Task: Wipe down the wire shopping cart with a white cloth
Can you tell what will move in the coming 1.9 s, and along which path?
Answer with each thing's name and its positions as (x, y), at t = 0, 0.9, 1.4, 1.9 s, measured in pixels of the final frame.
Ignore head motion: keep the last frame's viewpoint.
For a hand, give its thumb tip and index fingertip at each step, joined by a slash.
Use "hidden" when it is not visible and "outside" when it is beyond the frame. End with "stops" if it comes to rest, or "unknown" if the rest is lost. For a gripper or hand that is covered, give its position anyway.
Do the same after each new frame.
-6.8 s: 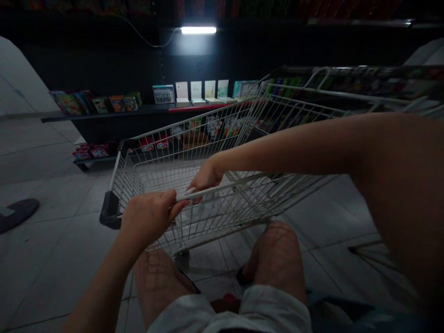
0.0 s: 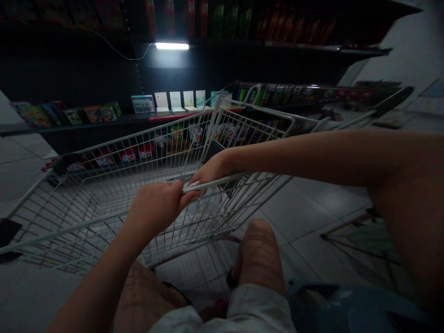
white cloth: (205, 197) (241, 183) (222, 200) (205, 230)
left hand: (195, 193)/(176, 197) (193, 204)/(165, 207) (191, 203)/(165, 206) (194, 195)/(171, 201)
right hand: (188, 185)/(193, 177) (244, 179)/(233, 180) (226, 202)/(218, 200) (209, 226)/(204, 231)

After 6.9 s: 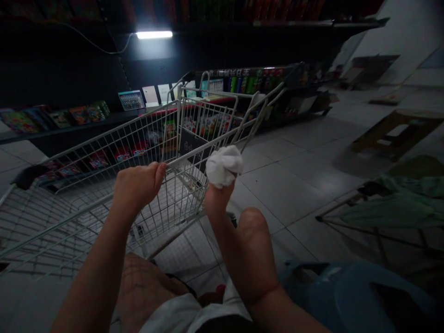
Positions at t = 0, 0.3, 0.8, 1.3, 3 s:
white cloth: (224, 166) (188, 201) (188, 168) (174, 228) (177, 233)
wire shopping cart: (142, 176) (142, 178) (141, 179) (143, 184) (139, 190)
left hand: (166, 166)/(154, 177) (166, 167)/(154, 177) (164, 162)/(157, 181) (134, 177)/(137, 185) (108, 196)/(103, 211)
right hand: (197, 175)/(196, 164) (183, 207)/(185, 194) (182, 181)/(179, 167) (177, 228)/(171, 227) (173, 229)/(168, 218)

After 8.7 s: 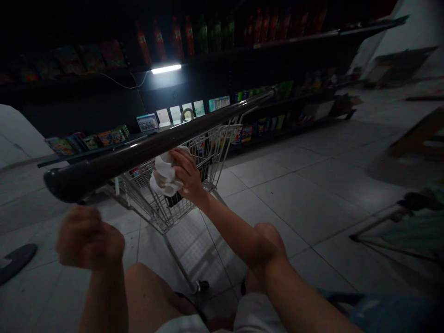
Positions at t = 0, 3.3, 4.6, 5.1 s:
white cloth: (165, 175) (195, 154) hidden (209, 167)
wire shopping cart: (173, 176) (169, 165) (175, 161) (167, 170)
left hand: (107, 207)/(131, 208) (152, 149)/(146, 141) (209, 125)/(203, 124) (208, 128)/(207, 124)
right hand: (166, 174)/(164, 171) (200, 158)/(196, 152) unknown

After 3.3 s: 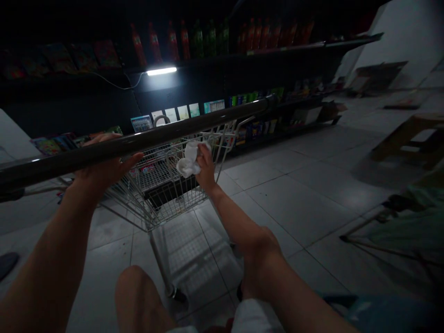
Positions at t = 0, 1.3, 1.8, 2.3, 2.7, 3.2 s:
white cloth: (191, 159) hidden (205, 172) (237, 137) (210, 157) (210, 165)
wire shopping cart: (163, 171) (170, 167) (161, 176) (154, 181) (153, 177) (156, 175)
left hand: (145, 155)/(139, 146) (205, 130)/(199, 129) (204, 133)/(202, 128) (195, 138)/(190, 133) (192, 140)/(186, 136) (194, 139)/(191, 137)

